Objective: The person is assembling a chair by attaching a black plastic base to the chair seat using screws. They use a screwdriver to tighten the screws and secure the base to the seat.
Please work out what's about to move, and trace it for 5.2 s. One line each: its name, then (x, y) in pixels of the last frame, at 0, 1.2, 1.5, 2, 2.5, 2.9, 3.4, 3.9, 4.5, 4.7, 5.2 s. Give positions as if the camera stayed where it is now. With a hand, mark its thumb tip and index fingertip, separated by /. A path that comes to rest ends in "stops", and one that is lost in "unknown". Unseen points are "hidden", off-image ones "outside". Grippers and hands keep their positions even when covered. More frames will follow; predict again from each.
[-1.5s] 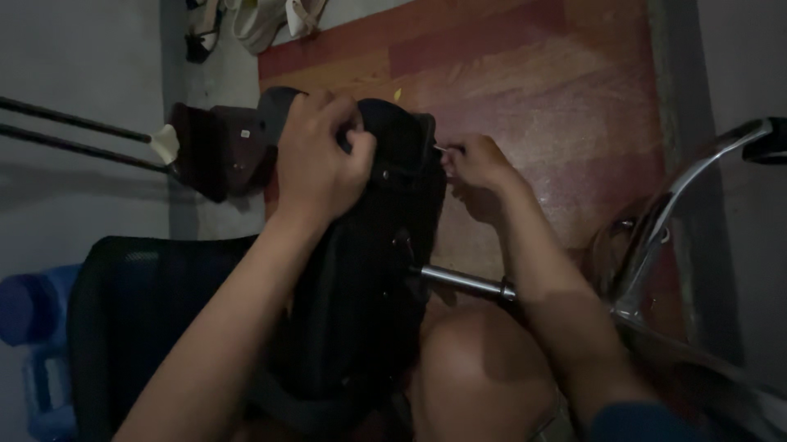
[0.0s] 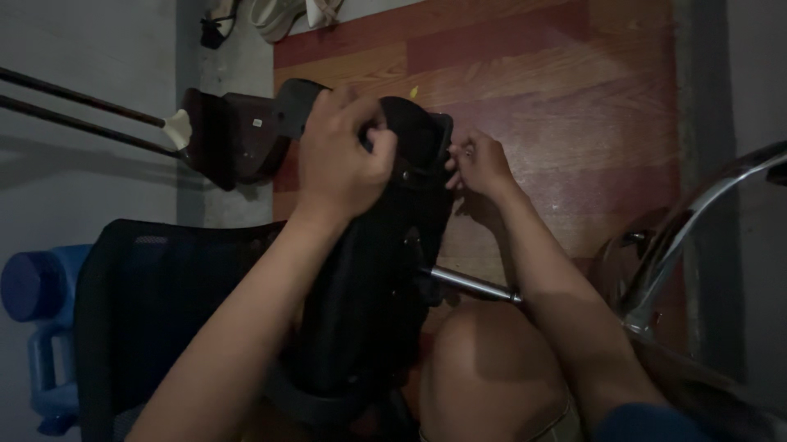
black office chair seat with chrome base: (375, 258) (374, 258) (375, 259) (376, 257) (379, 258) (377, 257) (380, 258) (374, 255) (368, 251) (369, 249) (365, 243)
black plastic armrest: (381, 138) (380, 136) (380, 138) (381, 135) (383, 137) (383, 136) (386, 138) (383, 137) (376, 132) (375, 131) (373, 123)
small metal hex key: (462, 149) (459, 149) (460, 149) (462, 147) (457, 157) (456, 154) (460, 154) (460, 153) (500, 175) (504, 171) (511, 148)
right hand: (452, 146)/(454, 151) (449, 151)/(457, 158) (449, 153)/(456, 159) (451, 148)/(458, 158) (465, 158)/(460, 160) (464, 150)/(458, 153) (464, 148)/(462, 151) (457, 150)/(459, 160) (502, 185)/(519, 172) (504, 181)/(515, 173) (497, 176)/(517, 163)

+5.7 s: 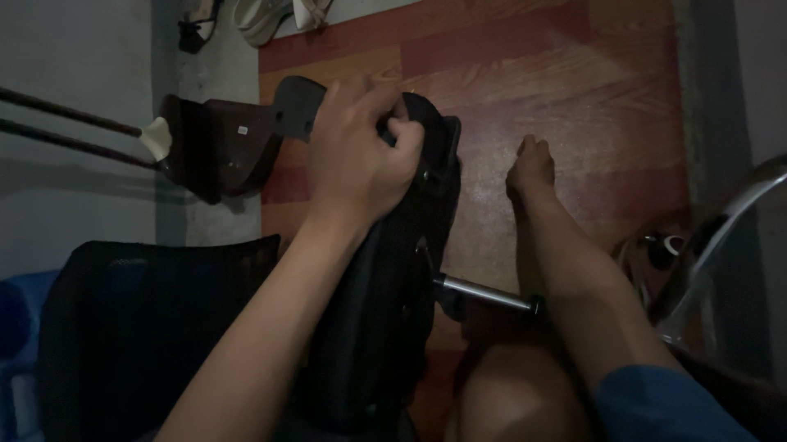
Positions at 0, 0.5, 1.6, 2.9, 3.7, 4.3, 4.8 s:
black office chair seat with chrome base: (384, 264) (378, 316) (401, 289) (378, 284) (300, 347) (385, 297) (401, 314)
black plastic armrest: (391, 133) (374, 157) (387, 124) (227, 216) (92, 266) (254, 252) (305, 250)
left hand: (401, 121)/(398, 122) (417, 171)/(415, 85) (458, 164)/(456, 107) (250, 205)/(209, 101) (132, 313)/(41, 256) (298, 308)/(249, 259) (362, 293)/(302, 265)
right hand: (518, 164)/(525, 151) (514, 184)/(507, 179) (598, 295)/(581, 310) (669, 205)/(631, 204) (651, 259)/(645, 209) (552, 103)/(548, 61) (478, 248)/(456, 171)

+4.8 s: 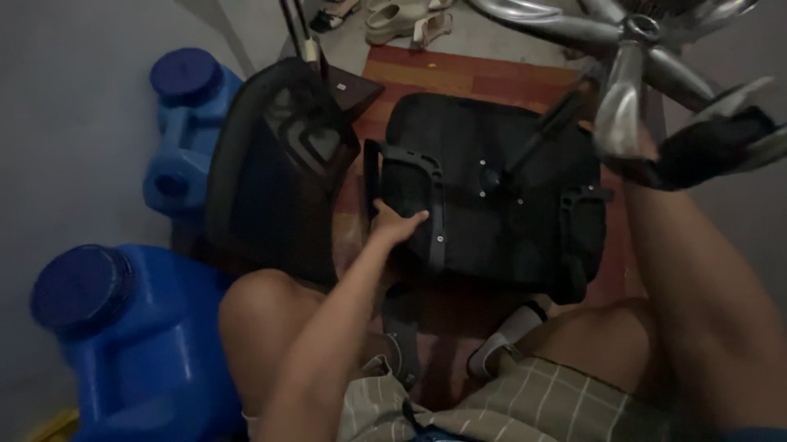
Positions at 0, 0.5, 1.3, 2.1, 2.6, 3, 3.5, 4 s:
black office chair seat with chrome base: (492, 190) (496, 197) (497, 202) (495, 199) (499, 206) (506, 206) (499, 206) (499, 206)
black plastic armrest: (391, 178) (395, 189) (397, 190) (404, 190) (409, 198) (411, 201) (411, 207) (411, 215)
left hand: (425, 217)/(371, 199) (430, 227)/(381, 212) (433, 232)/(386, 214) (412, 182)/(386, 192) (412, 191)/(392, 197) (419, 198)/(402, 208) (418, 200)/(403, 212) (415, 206)/(407, 219)
right hand: (615, 62)/(595, 57) (581, 70)/(567, 67) (565, 89)/(557, 84) (575, 111)/(577, 106) (468, 205)/(474, 190) (438, 210)/(435, 190) (439, 214)/(432, 193) (442, 222)/(431, 200)

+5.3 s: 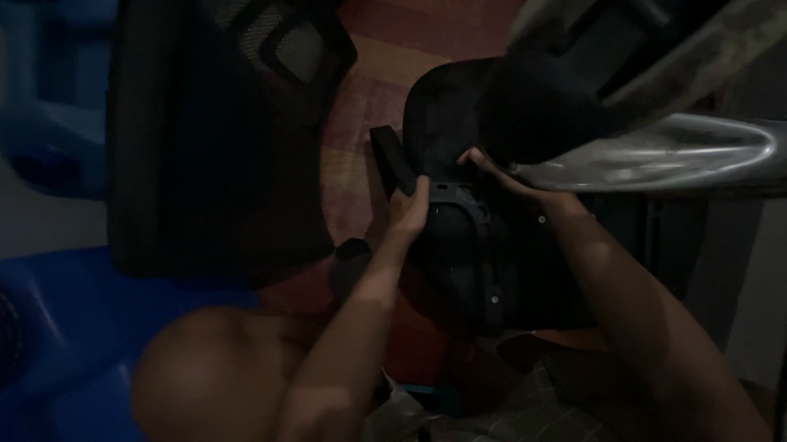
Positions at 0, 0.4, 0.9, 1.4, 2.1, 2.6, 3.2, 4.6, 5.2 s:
small silver screw: hidden (473, 152) (490, 173) hidden hidden hidden hidden hidden hidden
left hand: (424, 174)/(409, 182) (422, 178)/(407, 183) (419, 176)/(405, 177) (419, 166)/(405, 182) (437, 202)/(394, 193) (438, 198)/(392, 186) (438, 200)/(404, 182) (413, 185)/(409, 174) (426, 174)/(409, 190)
right hand: (472, 157)/(463, 170) (466, 155)/(461, 159) (487, 176)/(490, 172) (462, 211)/(469, 178) (462, 213)/(472, 181) (462, 211)/(471, 179) (460, 212)/(471, 180) (451, 210)/(452, 175) (457, 211)/(447, 176)

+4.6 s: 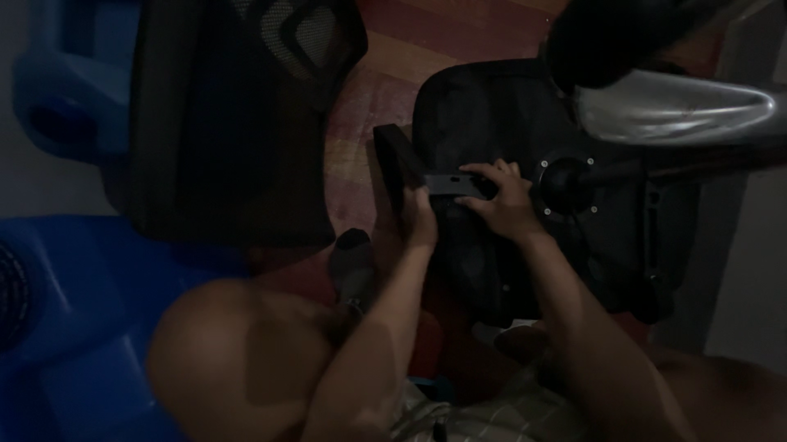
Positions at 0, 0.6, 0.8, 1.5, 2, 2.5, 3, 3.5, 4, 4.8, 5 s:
black plastic armrest: (425, 183) (423, 184) (423, 184) (420, 179) (422, 180) (417, 178) (422, 175) (419, 174) stops
left hand: (423, 181)/(418, 171) (435, 171)/(416, 187) (436, 170)/(420, 185) (438, 168)/(415, 180) (441, 170)/(418, 175) (438, 170)/(415, 173) (443, 168)/(413, 175) (437, 167)/(416, 173) (440, 167)/(418, 172) (439, 163)/(434, 172) (436, 161)/(432, 166)
right hand: (460, 205)/(463, 171) (466, 207)/(458, 172) (465, 208)/(456, 171) (460, 182)/(457, 171) (454, 187)/(450, 182) (445, 182)/(457, 182) (454, 183)/(464, 180) (454, 191)/(454, 170) (450, 184)/(451, 173) (453, 176)/(463, 173) (453, 183)/(458, 172)

